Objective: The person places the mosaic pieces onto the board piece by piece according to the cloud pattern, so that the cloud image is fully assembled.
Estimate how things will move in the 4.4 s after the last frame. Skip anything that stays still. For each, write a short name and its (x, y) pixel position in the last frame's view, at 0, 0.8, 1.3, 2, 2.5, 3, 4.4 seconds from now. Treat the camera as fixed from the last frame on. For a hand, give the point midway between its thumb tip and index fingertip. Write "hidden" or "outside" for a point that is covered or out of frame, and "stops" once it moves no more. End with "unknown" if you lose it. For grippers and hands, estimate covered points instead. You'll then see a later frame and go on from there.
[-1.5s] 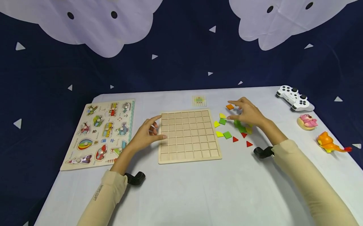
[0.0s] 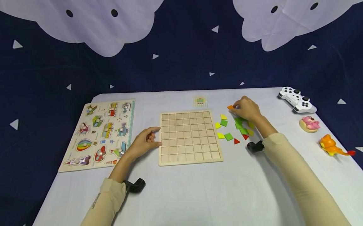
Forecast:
orange square tile: (231, 107) (226, 109) (208, 114) (191, 120) (186, 121) stops
right hand: (234, 109) (229, 111) (211, 115) (193, 122) (189, 122) (188, 121) (219, 127)

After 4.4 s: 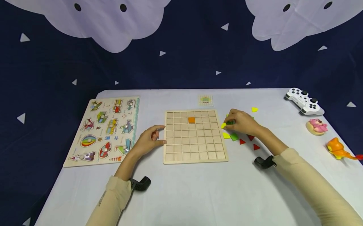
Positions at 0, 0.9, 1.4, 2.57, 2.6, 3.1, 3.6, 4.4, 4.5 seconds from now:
yellow quarter-circle tile: (223, 126) (245, 137) stops
right hand: (225, 127) (229, 123) (239, 131) (225, 136) (225, 136) (226, 134) (227, 133) (230, 133) (230, 133)

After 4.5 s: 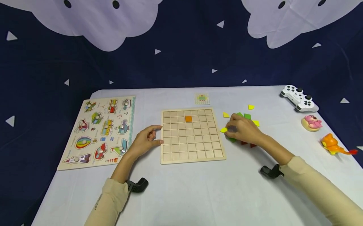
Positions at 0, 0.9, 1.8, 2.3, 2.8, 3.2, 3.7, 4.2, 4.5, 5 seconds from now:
yellow quarter-circle tile: (223, 130) (203, 124) (183, 118) stops
right hand: (227, 132) (207, 126) (185, 119) (183, 120) (188, 116) (211, 114) (236, 114) (254, 118) (258, 122) (260, 124)

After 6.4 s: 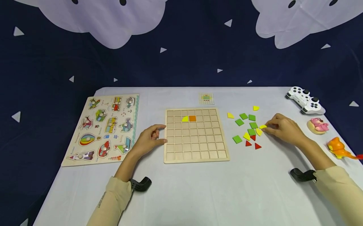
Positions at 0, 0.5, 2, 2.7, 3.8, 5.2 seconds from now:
yellow quarter-circle tile: (263, 127) (263, 128) (215, 122) (192, 123) (178, 126) (178, 126)
right hand: (267, 129) (267, 130) (218, 124) (195, 124) (180, 126) (181, 126)

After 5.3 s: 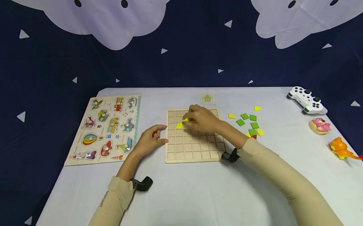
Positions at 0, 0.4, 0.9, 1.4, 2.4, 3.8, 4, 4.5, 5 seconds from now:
yellow quarter-circle tile: (248, 134) (248, 134) (248, 134) (246, 133) (242, 131) (241, 129) (241, 129) (239, 127) (224, 128)
right hand: (185, 124) (209, 122) (233, 126) (245, 133) (245, 132) (244, 132) (245, 132) (243, 130) (227, 131)

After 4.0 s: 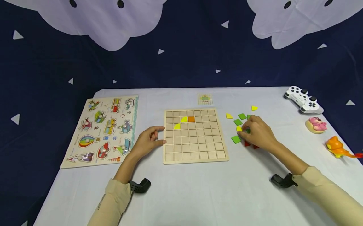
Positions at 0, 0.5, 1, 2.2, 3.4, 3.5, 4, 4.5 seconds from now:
yellow quarter-circle tile: (239, 129) (237, 127) (221, 128) (187, 132) (176, 132) stops
right hand: (243, 132) (240, 130) (225, 131) (192, 134) (180, 134) (179, 134) (180, 132) (202, 122)

